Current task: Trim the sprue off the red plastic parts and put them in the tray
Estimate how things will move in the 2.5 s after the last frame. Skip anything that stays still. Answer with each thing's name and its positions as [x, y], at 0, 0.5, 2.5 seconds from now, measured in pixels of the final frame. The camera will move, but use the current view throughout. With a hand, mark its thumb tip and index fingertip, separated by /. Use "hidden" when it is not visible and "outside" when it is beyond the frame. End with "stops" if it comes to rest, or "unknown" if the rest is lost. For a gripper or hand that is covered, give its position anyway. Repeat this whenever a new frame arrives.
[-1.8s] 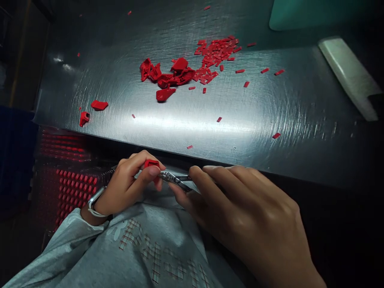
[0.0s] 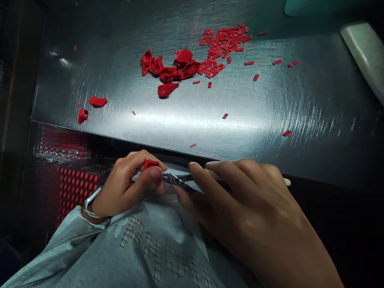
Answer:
red plastic part: [152, 166] [149, 166] [124, 112]
left hand: [162, 166]/[165, 173] [158, 166]/[163, 176] [100, 193]/[99, 191]
right hand: [180, 185]/[186, 171] [178, 183]/[186, 179] unknown

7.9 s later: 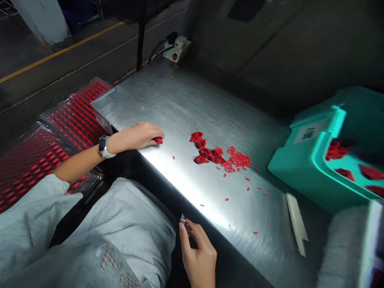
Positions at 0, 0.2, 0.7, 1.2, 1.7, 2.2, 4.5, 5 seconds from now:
metal cutters with cream handles: [185, 224] [183, 221] [182, 218] [181, 214] [182, 215] [182, 212] hidden hidden
left hand: [157, 144]/[158, 145] [158, 144]/[159, 142] [142, 126]/[155, 134] [151, 134]/[152, 133] [152, 128]/[153, 125] [138, 133]/[139, 134] [51, 149]/[47, 147] [51, 148]/[47, 146]
right hand: [180, 222]/[177, 221] [178, 220]/[175, 219] [178, 219]/[176, 217] [177, 214]/[176, 213] stops

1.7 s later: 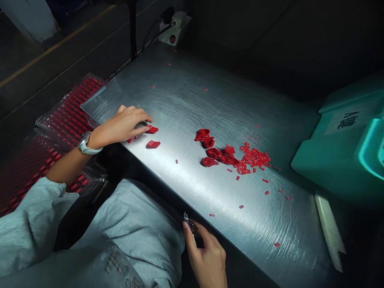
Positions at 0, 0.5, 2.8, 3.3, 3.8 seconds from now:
metal cutters with cream handles: [189, 222] [189, 218] hidden hidden [176, 216]
left hand: [148, 128]/[150, 125] [133, 136]/[136, 137] [51, 155]/[47, 154] [50, 154]/[47, 153] [38, 134]/[39, 128]

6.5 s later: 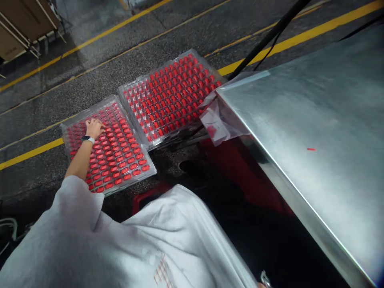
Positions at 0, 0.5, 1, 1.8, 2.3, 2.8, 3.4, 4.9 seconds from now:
metal cutters with cream handles: hidden hidden [264, 278] outside outside outside hidden hidden
left hand: [105, 129]/[105, 129] [104, 134]/[100, 130] [104, 137]/[105, 133] outside outside outside unknown

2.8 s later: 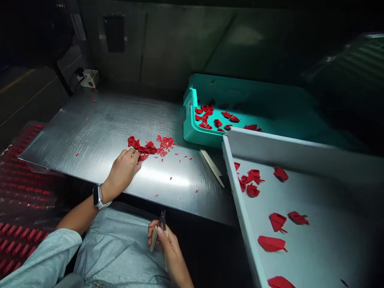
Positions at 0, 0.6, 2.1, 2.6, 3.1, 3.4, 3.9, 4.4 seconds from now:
metal cutters with cream handles: [162, 223] [157, 209] [159, 211] [156, 210] [153, 214] [155, 215] [155, 214] [153, 209]
red plastic part: [142, 158] [149, 190] [149, 196] [147, 197] [148, 201] [148, 201] [148, 201] [147, 195]
left hand: [140, 162]/[141, 160] [149, 191]/[149, 188] [151, 199]/[147, 194] [150, 201]/[144, 194] [146, 205]/[149, 197] [145, 205]/[150, 198] [145, 203]/[147, 198] [151, 197]/[143, 193]
right hand: [157, 225]/[148, 229] [164, 211]/[139, 214] [162, 214]/[151, 233] [158, 211]/[159, 237] [156, 222]/[135, 218] [159, 222]/[138, 223] [158, 217]/[149, 236] [158, 209]/[151, 232]

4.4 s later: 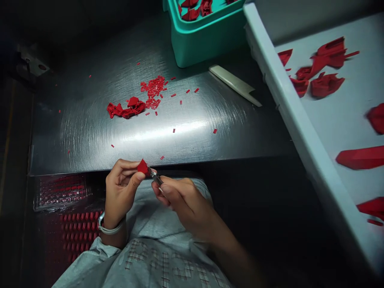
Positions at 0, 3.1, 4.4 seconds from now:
metal cutters with cream handles: [156, 178] [159, 205] [160, 204]
red plastic part: [143, 167] [139, 205] [141, 202]
left hand: [146, 168]/[140, 166] [125, 203]/[133, 197] [128, 199]/[133, 204]
right hand: [158, 178]/[165, 201] [166, 210]/[167, 201] [166, 204]/[167, 200]

